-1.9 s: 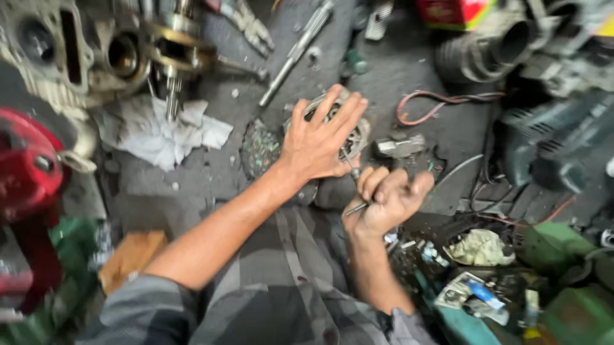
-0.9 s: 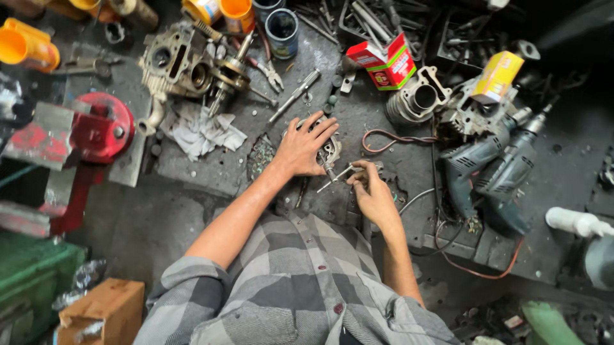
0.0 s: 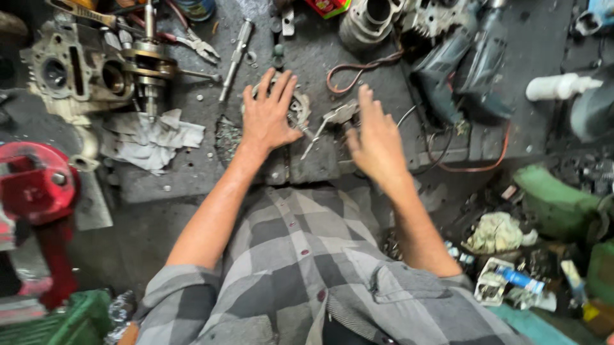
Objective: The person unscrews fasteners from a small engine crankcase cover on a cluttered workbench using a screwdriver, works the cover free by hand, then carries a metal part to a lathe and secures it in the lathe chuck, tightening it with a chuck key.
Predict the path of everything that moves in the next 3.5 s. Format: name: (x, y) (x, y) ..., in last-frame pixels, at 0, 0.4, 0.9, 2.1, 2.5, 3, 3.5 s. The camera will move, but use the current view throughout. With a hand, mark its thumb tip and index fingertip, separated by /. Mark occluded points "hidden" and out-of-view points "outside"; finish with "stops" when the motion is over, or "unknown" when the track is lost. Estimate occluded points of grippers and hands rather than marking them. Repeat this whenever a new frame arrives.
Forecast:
small aluminium cylinder head: (283, 109) (286, 110) (294, 124) (293, 134) (303, 128) (314, 137) (298, 113)
T-handle tool with thin shaft: (309, 134) (309, 130) (309, 153) (314, 165) (332, 180) (332, 181) (314, 167)
left hand: (302, 130)/(293, 78) (312, 131)/(301, 76) (308, 151)/(315, 106) (290, 165)/(307, 108) (299, 154)/(322, 118) (324, 164)/(341, 111) (313, 116)/(286, 89)
right hand: (348, 136)/(363, 87) (336, 184)/(312, 152) (307, 189)/(317, 181) (342, 150)/(344, 171) (349, 179)/(353, 170) (317, 204)/(328, 205) (311, 199)/(316, 196)

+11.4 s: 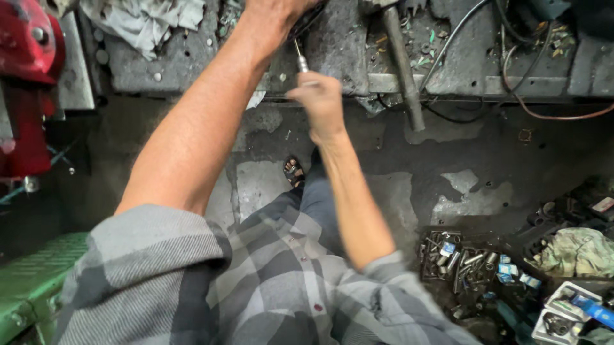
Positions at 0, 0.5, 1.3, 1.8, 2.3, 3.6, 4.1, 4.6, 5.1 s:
right hand: (287, 85)/(285, 75) (307, 112)/(302, 92) (330, 108)/(333, 72) (284, 98)/(287, 92) (313, 103)/(325, 68) (305, 95)/(299, 79) (335, 74)/(334, 67) (298, 100)/(311, 99) (340, 91)/(350, 67)

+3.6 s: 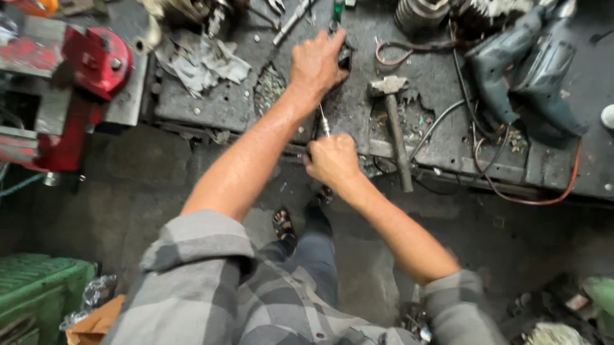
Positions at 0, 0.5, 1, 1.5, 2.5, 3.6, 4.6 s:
right hand: (316, 150)/(313, 137) (345, 137)/(344, 132) (310, 153)/(321, 153) (347, 151)/(357, 133) (325, 152)/(339, 130) (324, 141)/(325, 116) (330, 130)/(341, 123)

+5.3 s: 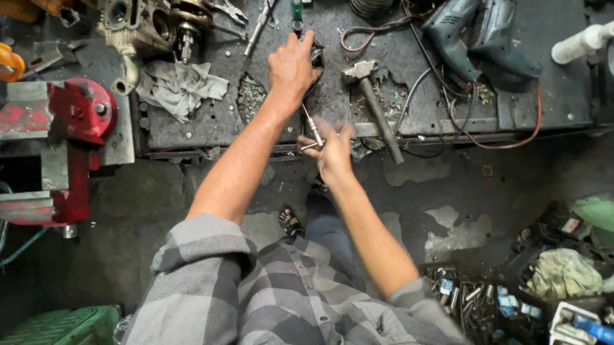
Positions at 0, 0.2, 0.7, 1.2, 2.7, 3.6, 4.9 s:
small aluminium cylinder head: (308, 59) (308, 61) (307, 60) (308, 60) (309, 60) (309, 64) (307, 113)
T-handle tool with thin shaft: (312, 125) (308, 127) (310, 124) (312, 123) (314, 128) (321, 148) (326, 87)
left hand: (320, 69)/(311, 31) (320, 72)/(311, 35) (320, 68)/(310, 32) (319, 67)/(309, 36) (319, 70)/(311, 36) (320, 67)/(309, 53) (308, 115)/(318, 81)
right hand: (315, 125)/(324, 113) (320, 136)/(327, 130) (317, 127)/(327, 116) (312, 135)/(327, 114) (330, 134)/(337, 126) (335, 154)/(340, 139) (343, 114)/(342, 103)

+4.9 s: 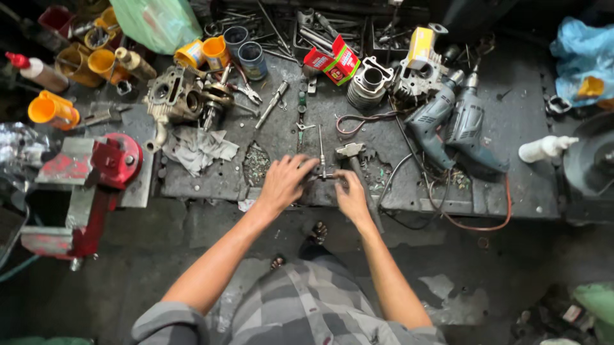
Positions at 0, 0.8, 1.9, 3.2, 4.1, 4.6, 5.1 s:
small aluminium cylinder head: (302, 182) (286, 170) (295, 180) (297, 200) (304, 200) stops
small engine valve: hidden (319, 134) (322, 174) (296, 199) stops
left hand: (303, 183)/(314, 158) (304, 202)/(311, 190) (283, 202)/(282, 160) (291, 215)/(291, 211) (297, 214)/(296, 214) stops
right hand: (336, 184)/(335, 174) (319, 142)/(317, 142) (320, 171)/(329, 158) (301, 210)/(297, 200) (302, 211)/(299, 202) (306, 209)/(311, 200) (302, 208)/(300, 197)

